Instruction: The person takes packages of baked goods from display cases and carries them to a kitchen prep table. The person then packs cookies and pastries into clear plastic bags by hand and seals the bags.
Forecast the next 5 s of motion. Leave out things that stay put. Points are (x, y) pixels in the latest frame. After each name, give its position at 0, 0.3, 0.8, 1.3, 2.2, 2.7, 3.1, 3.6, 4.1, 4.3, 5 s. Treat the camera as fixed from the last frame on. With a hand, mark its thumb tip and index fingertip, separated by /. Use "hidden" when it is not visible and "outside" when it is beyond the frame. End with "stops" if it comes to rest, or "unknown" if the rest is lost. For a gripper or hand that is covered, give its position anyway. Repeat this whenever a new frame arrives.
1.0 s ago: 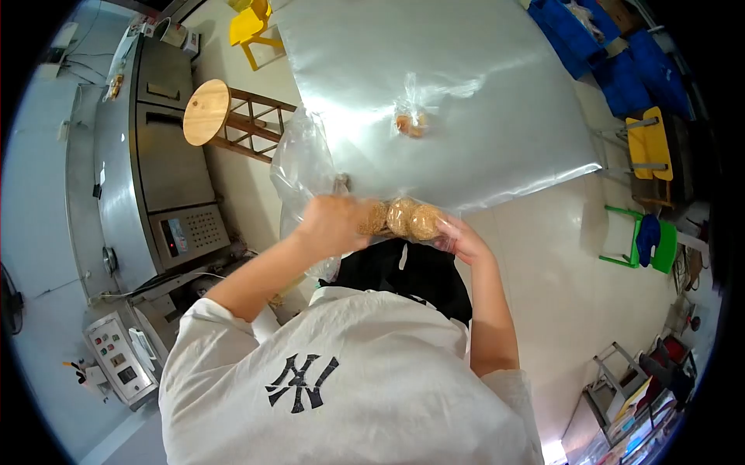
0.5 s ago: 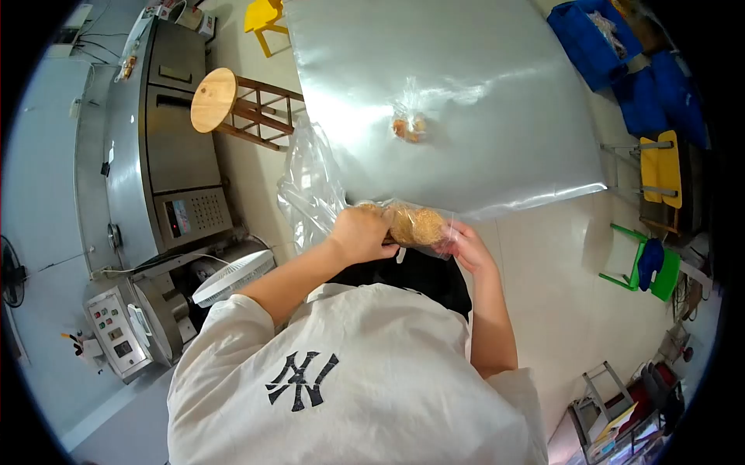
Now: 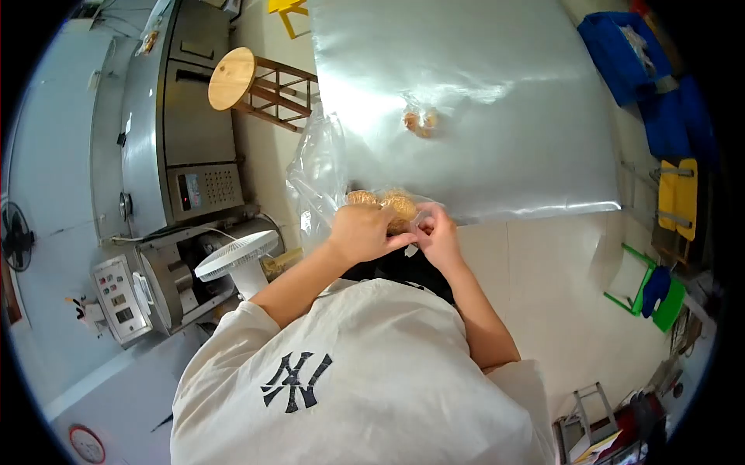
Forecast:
clear bag of round cookies: (398, 212) (393, 205) (399, 203) (390, 213) (379, 222) (387, 227) (394, 223) (490, 350) (612, 377) (642, 358) hidden
large empty clear plastic bags: (317, 177) (309, 184) (316, 181) (309, 183) (286, 172) (291, 168) (308, 167) (391, 244) (611, 313) (666, 274) hidden
left hand: (410, 235)/(386, 223) (402, 225)/(389, 225) (366, 242)/(355, 248) (347, 239)/(345, 245) (335, 234)/(334, 226) (335, 230)/(334, 226) (332, 217)/(328, 216) (470, 342)/(468, 342) (616, 373)/(617, 369) (653, 351)/(654, 346) unknown
right hand: (410, 224)/(417, 211) (400, 229)/(403, 209) (384, 232)/(392, 227) (370, 232)/(383, 228) (441, 238)/(443, 235) (441, 240)/(443, 236) (442, 245)/(445, 244) (524, 351)/(532, 352) (612, 386)/(618, 387) (641, 372)/(644, 373) unknown

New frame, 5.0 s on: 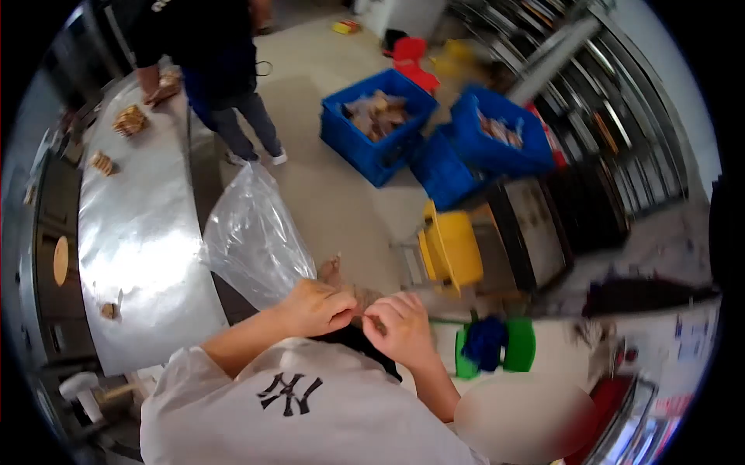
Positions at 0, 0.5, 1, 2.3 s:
clear bag of round cookies: (362, 302) (301, 119) (287, 41) outside
large empty clear plastic bags: (256, 238) (250, 103) (239, 34) outside
left hand: (346, 309)/(345, 307) (301, 129)/(296, 124) (274, 43)/(273, 39) outside
right hand: (368, 319)/(374, 313) (314, 124)/(313, 114) (303, 45)/(303, 39) outside

